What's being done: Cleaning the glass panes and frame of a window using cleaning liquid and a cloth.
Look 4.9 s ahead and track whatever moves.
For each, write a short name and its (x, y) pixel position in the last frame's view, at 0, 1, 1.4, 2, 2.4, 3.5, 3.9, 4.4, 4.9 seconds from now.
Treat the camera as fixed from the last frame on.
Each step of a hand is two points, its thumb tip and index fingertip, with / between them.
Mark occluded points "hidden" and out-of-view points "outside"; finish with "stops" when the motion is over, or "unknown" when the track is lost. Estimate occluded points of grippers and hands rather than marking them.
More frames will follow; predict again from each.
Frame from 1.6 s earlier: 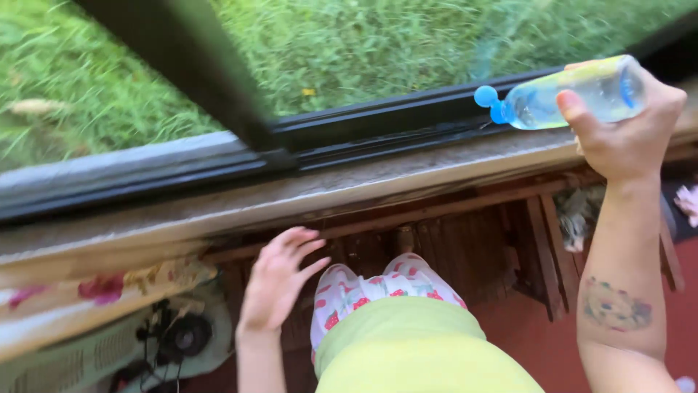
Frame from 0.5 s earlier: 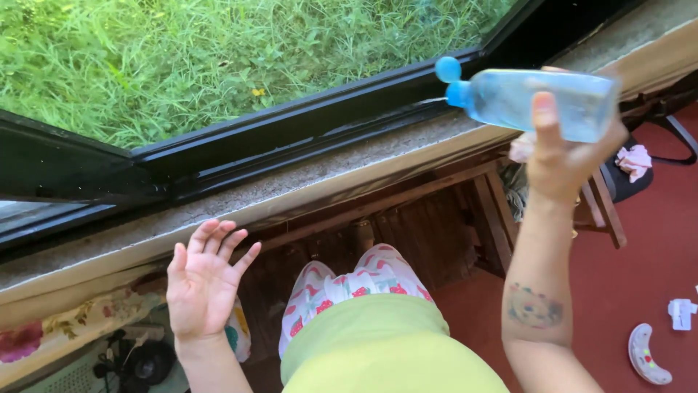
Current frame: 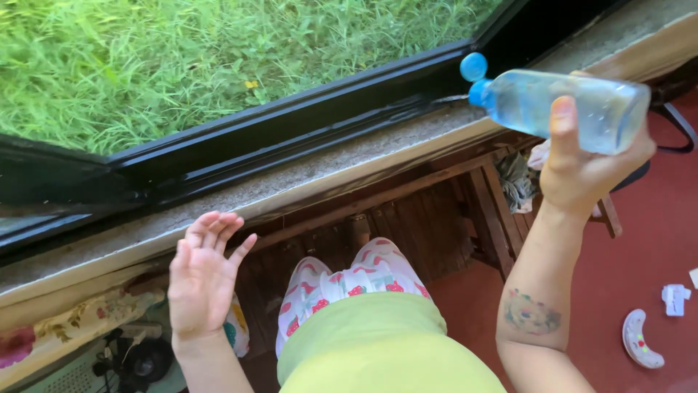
clear plastic bottle with blue flip cap: (560, 108) (526, 115) (419, 111) (173, 144) (144, 211) (1, 390) (76, 344) (105, 306) (99, 308)
small crumpled lilac cloth: (538, 156) (455, 159) (423, 160) (210, 189) (236, 183) (280, 174) (276, 219) (283, 206) (281, 187)
left hand: (181, 241)/(214, 216) (405, 189)/(396, 125) (289, 200)/(228, 152) (174, 269)/(60, 264) (129, 266)/(151, 216) (21, 382)/outside (91, 338)/(27, 343) (125, 301)/(65, 292) (121, 302)/(60, 296)
right hand: (559, 101)/(580, 83) (520, 112)/(545, 96) (416, 108)/(429, 86) (162, 142)/(167, 119) (145, 244)/(147, 194) (278, 179)/(257, 153) (284, 218)/(251, 180) (288, 206)/(257, 166) (282, 189)/(252, 163)

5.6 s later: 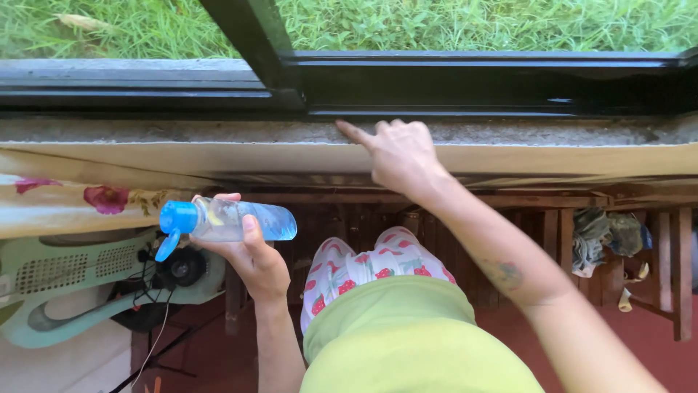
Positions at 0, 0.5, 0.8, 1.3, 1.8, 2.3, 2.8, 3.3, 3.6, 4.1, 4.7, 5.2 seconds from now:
clear plastic bottle with blue flip cap: (230, 221) (251, 209) (273, 195) (314, 170) (345, 144) (302, 124) (249, 130) (267, 156) (247, 177) (297, 141) (294, 131) (303, 140)
small crumpled lilac cloth: (386, 110) (341, 78) (349, 102) (516, 87) (435, 87) (314, 90) (328, 102) (391, 115) (519, 99) (382, 95) (627, 58) (463, 96)
left hand: (249, 220)/(194, 203) (268, 210)/(217, 190) (290, 196)/(243, 172) (330, 174)/(284, 146) (362, 151)/(339, 122) (322, 134)/(298, 106) (277, 133)/(246, 105) (288, 164)/(251, 129) (268, 181)/(221, 145) (315, 150)/(269, 105) (314, 144)/(268, 94) (323, 150)/(279, 102)
right hand: (383, 153)/(338, 119) (347, 100)/(337, 62) (359, 119)/(355, 92) (532, 91)/(526, 84) (456, 87)/(449, 74) (335, 113)/(316, 91) (352, 118)/(325, 102) (422, 127)/(396, 113) (531, 110)/(511, 94) (404, 114)/(391, 101) (647, 64)/(629, 59) (481, 102)/(471, 93)

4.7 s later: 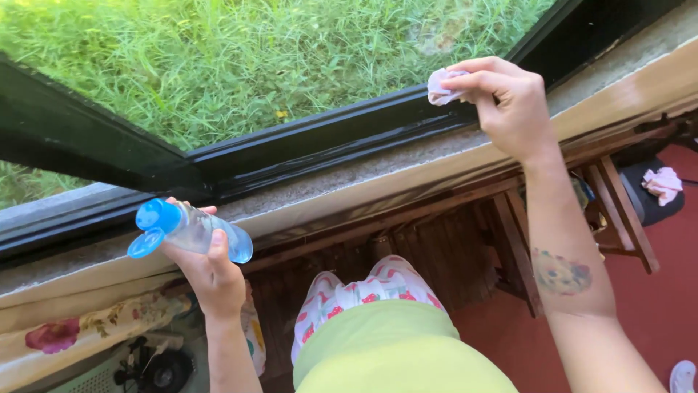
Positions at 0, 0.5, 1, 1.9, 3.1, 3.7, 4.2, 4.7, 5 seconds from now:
clear plastic bottle with blue flip cap: (197, 231) (210, 235) (158, 276) (198, 247) (247, 201) (195, 236) (191, 239) (187, 245) (210, 227)
small crumpled lilac cloth: (445, 86) (348, 145) (228, 166) (355, 131) (331, 155) (325, 131) (267, 154) (299, 166) (306, 106)
black-framed sliding glass window pane: (289, 63) (289, 63) (289, 63) (289, 63) (220, 61) (138, 91) (94, 113) (97, 105) (97, 105)
left hand: (218, 236)/(165, 208) (230, 238)/(179, 210) (176, 278)/(117, 261) (220, 248)/(171, 217) (263, 206)/(226, 174) (215, 240)/(168, 212) (209, 242)/(162, 214) (206, 245)/(160, 214) (228, 230)/(187, 202)
right hand: (462, 86)/(446, 87) (365, 145)/(353, 140) (252, 165)/(233, 160) (371, 121)/(395, 74) (338, 152)/(343, 110) (344, 131)/(328, 115) (287, 157)/(264, 143) (321, 168)/(299, 169) (327, 104)/(306, 113)

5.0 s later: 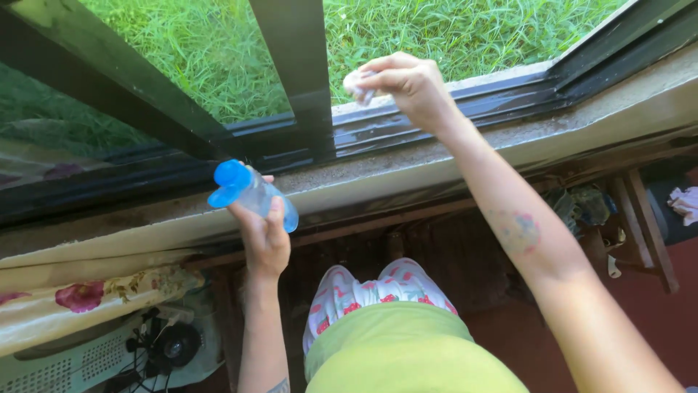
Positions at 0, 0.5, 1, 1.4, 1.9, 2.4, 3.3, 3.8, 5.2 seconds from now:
clear plastic bottle with blue flip cap: (257, 196) (264, 198) (249, 200) (265, 197) (261, 200) (252, 204) (290, 180) (297, 178) (295, 163)
small crumpled lilac cloth: (359, 86) (375, 78) (383, 87) (384, 121) (401, 99) (402, 109) (359, 113) (371, 67) (404, 92)
left hand: (275, 200)/(238, 170) (282, 202)/(246, 173) (271, 203)/(229, 173) (285, 203)/(246, 172) (279, 205)/(239, 176) (272, 209)/(232, 180) (302, 184)/(271, 155) (312, 183)/(284, 153) (313, 167)/(265, 128)
right hand: (380, 86)/(359, 93) (389, 80)/(371, 94) (402, 88)/(375, 95) (409, 120)/(388, 127) (422, 99)/(402, 108) (424, 112)/(401, 119) (375, 125)/(355, 112) (371, 77)/(363, 53) (419, 107)/(400, 106)

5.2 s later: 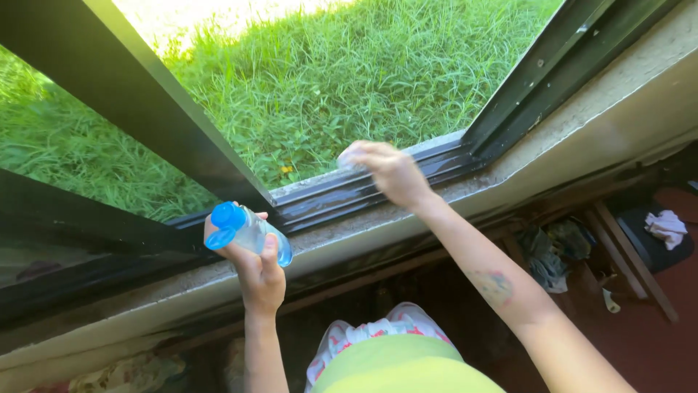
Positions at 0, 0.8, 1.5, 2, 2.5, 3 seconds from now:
clear plastic bottle with blue flip cap: (253, 234) (298, 222) (284, 232) (279, 216) (316, 213) (306, 214)
small crumpled lilac cloth: (350, 158) (342, 194) (428, 117) hidden hidden hidden
black-framed sliding glass window pane: (93, 153) (149, 144) (196, 111) (170, 123) stops
left hand: (270, 235)/(224, 207) (309, 222)/(280, 185) (296, 232)/(272, 197) (295, 222)/(273, 183) (326, 216)/(290, 158) (319, 220)/(299, 164)
right hand: (365, 169)/(348, 170) (359, 202)/(348, 191) (426, 135)/(423, 130) (390, 24)/(391, 29) outside outside

